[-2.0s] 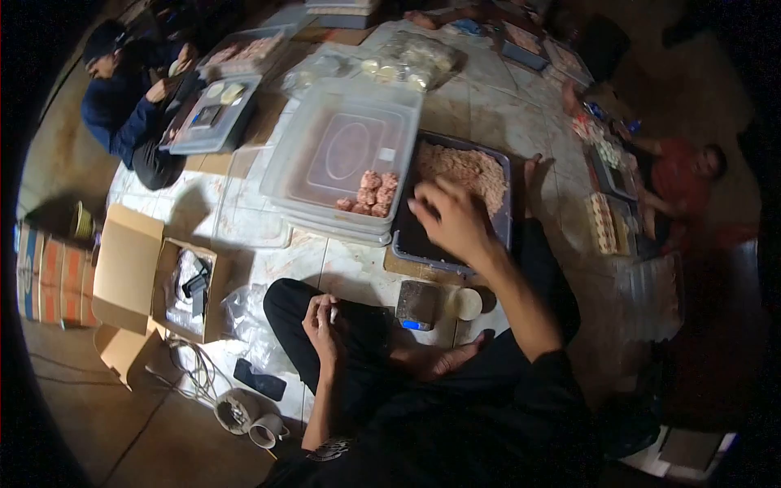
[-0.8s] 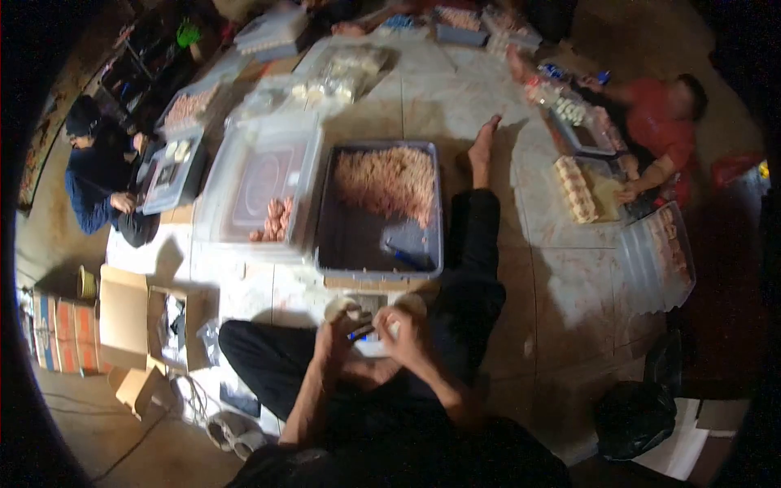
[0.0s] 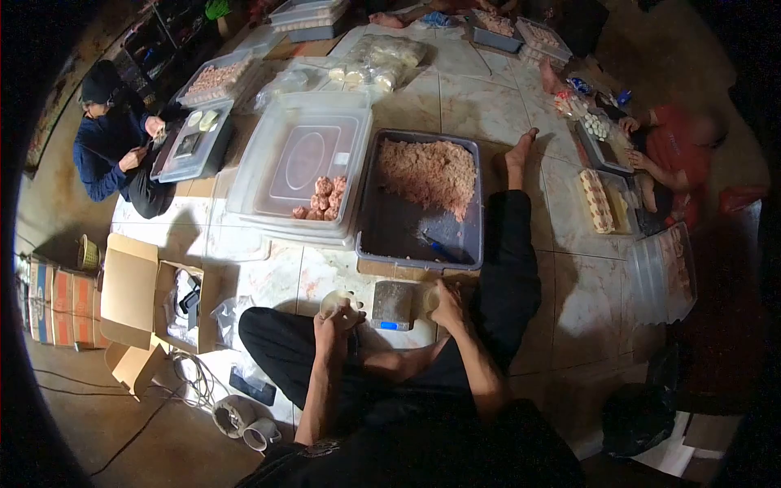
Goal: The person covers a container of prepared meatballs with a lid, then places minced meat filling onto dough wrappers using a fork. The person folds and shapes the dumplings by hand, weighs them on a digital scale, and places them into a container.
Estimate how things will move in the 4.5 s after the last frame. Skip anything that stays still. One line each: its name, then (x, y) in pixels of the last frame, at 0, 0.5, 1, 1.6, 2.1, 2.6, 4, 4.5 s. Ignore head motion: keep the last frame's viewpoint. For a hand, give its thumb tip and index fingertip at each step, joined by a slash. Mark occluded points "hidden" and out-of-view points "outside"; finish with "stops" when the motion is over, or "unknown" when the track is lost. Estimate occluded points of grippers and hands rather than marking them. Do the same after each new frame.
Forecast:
blue-handled fork: (433, 244) (433, 244) (433, 244) (433, 244) (427, 229) (434, 229) (440, 223) (410, 226)
round dough wrapper (dumpling): (338, 305) (367, 308) (373, 318) (359, 309) (331, 303) (346, 303) (330, 325) (360, 311)
left hand: (345, 301)/(349, 298) (375, 305)/(376, 301) (381, 317)/(379, 312) (366, 308)/(361, 302) (322, 297)/(331, 294) (338, 298)/(347, 302) (326, 317)/(335, 313) (344, 300)/(360, 297)
right hand: (429, 313)/(437, 279) (417, 306)/(414, 280) (403, 308)/(405, 273) (416, 314)/(418, 274) (422, 237)/(433, 226) (438, 226)/(437, 222) (437, 222)/(441, 216) (407, 230)/(409, 233)

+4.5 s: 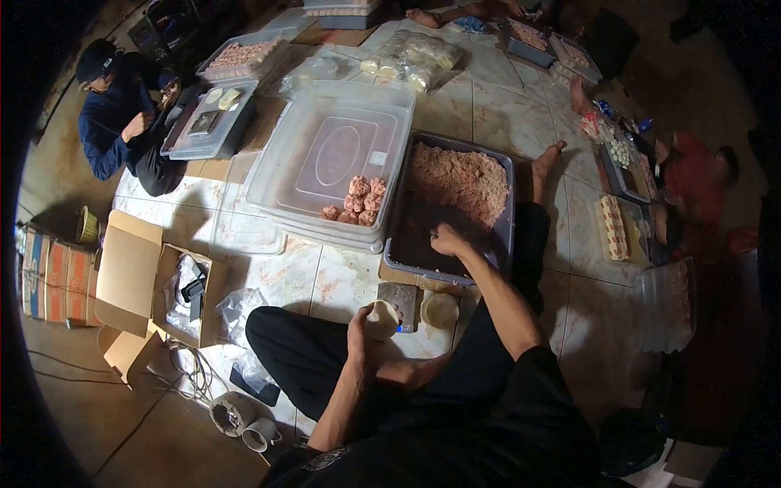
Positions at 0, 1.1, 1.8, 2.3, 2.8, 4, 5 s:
blue-handled fork: (434, 234) hidden (406, 302) (412, 305) (425, 244) (417, 286) (429, 323)
round dough wrapper (dumpling): (381, 320) (374, 302) (381, 290) (363, 300) (365, 310) (401, 300) (395, 312)
left hand: (366, 308)/(382, 305) (351, 284)/(363, 284) (334, 276)/(383, 269) (323, 289)/(356, 279) (343, 297)/(367, 291) (376, 283)/(400, 284) (414, 306)/(397, 304)
right hand: (433, 239)/(434, 242) (468, 226)/(468, 225) (412, 310)/(418, 313) (423, 299)/(427, 300) (426, 245)/(427, 242) (416, 301)/(423, 299) (442, 326)/(439, 316)

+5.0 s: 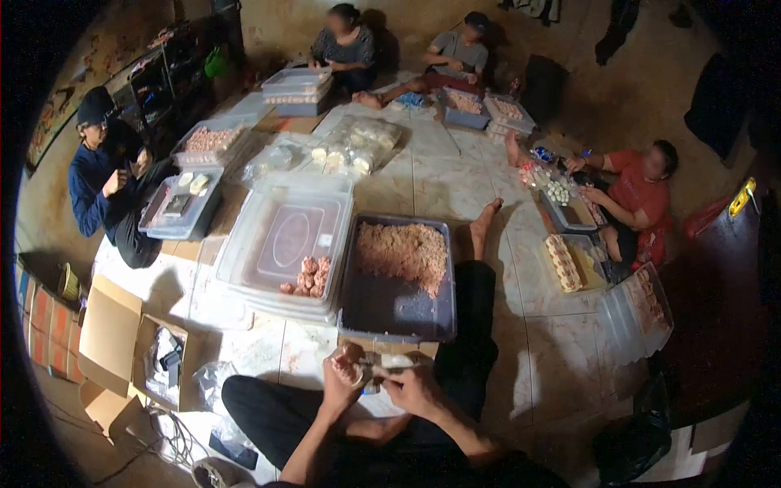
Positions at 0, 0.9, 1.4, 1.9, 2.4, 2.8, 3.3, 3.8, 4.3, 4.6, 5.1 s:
blue-handled fork: (379, 376) (401, 369) (391, 362) (373, 355) (378, 354) (374, 358) (380, 336) (391, 367) (419, 351) (413, 350) (454, 340)
round dough wrapper (dumpling): (348, 368) (353, 360) (359, 348) (361, 349) (369, 354) (366, 357) (346, 365) (291, 370) (349, 363) stops
round dough wrapper (dumpling): hidden hidden hidden hidden hidden hidden (376, 368) (389, 371) (413, 366) (400, 355) (435, 334)
left hand: (364, 362)/(348, 361) (380, 368)/(363, 357) (387, 359)/(363, 357) (365, 348)/(355, 342) (369, 358)/(361, 348) (373, 356)/(362, 354) (363, 363)/(347, 366) (327, 357)/(314, 365) (359, 364)/(352, 357) (364, 365)/(350, 351) (393, 365)/(384, 359)
right hand: (390, 376)/(387, 368) (406, 374)/(401, 375) (401, 370)/(400, 366) (390, 354)/(397, 358) (386, 360)/(397, 366) (384, 360)/(396, 367) (389, 347)/(400, 348) (396, 372)/(400, 369) (421, 359)/(426, 359) (412, 359)/(419, 357) (447, 339)/(447, 339)

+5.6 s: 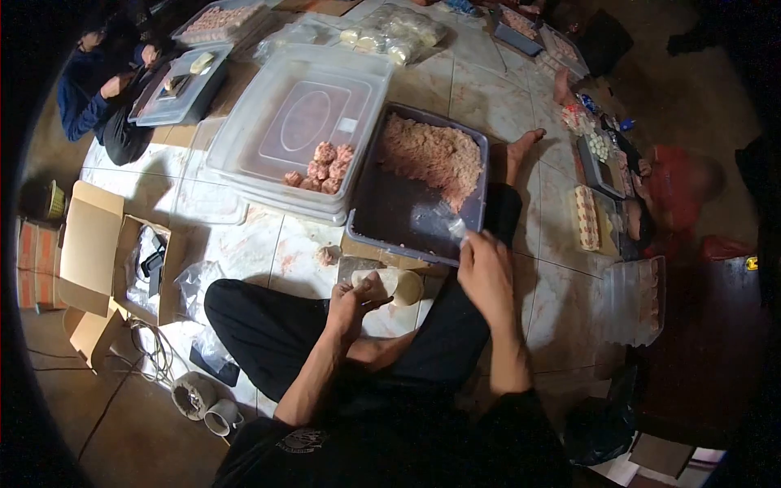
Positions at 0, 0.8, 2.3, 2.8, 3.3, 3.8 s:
blue-handled fork: (459, 231) (478, 217) (471, 222) (401, 267) (383, 282) (390, 297)
round dough wrapper (dumpling): (375, 282) hidden (368, 301) (378, 253) (362, 274) (359, 283)
left hand: (371, 275)/(379, 279) (315, 261)/(325, 253) (344, 295)/(352, 288) (384, 253)/(385, 250) (323, 250)/(363, 255) (326, 260)/(363, 260)
right hand: (463, 248)/(464, 243) (455, 203)/(454, 206) (444, 205)/(445, 206) (410, 268)/(412, 267) (392, 287)/(396, 282) (402, 299)/(406, 294)

